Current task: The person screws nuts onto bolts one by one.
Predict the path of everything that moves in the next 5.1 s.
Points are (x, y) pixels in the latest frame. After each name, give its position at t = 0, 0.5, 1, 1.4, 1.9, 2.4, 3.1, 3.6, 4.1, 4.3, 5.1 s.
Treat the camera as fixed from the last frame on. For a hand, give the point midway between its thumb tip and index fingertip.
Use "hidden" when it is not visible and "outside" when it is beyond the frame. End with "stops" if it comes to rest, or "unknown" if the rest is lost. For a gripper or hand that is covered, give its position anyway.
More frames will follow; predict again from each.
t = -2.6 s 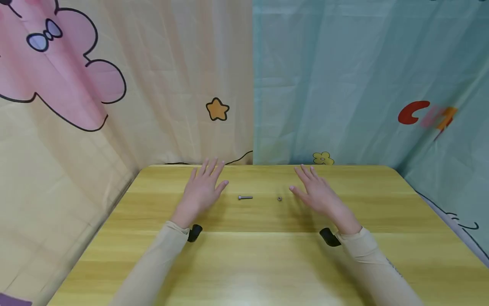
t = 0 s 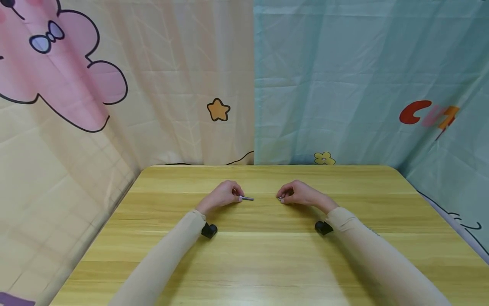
silver metal bolt: (246, 198) (246, 196) (245, 187) (245, 180) (247, 177) (248, 173) (249, 166) (252, 164) stops
small silver hex nut: (280, 199) (280, 198) (280, 198) (281, 198) (280, 191) (277, 180) (274, 166) (270, 164) (264, 163) stops
left hand: (241, 199) (240, 197) (239, 187) (238, 181) (240, 177) (240, 173) (242, 168) (245, 164) stops
right hand: (278, 201) (278, 201) (278, 201) (278, 199) (278, 193) (275, 182) (272, 167) (268, 165) (263, 164) stops

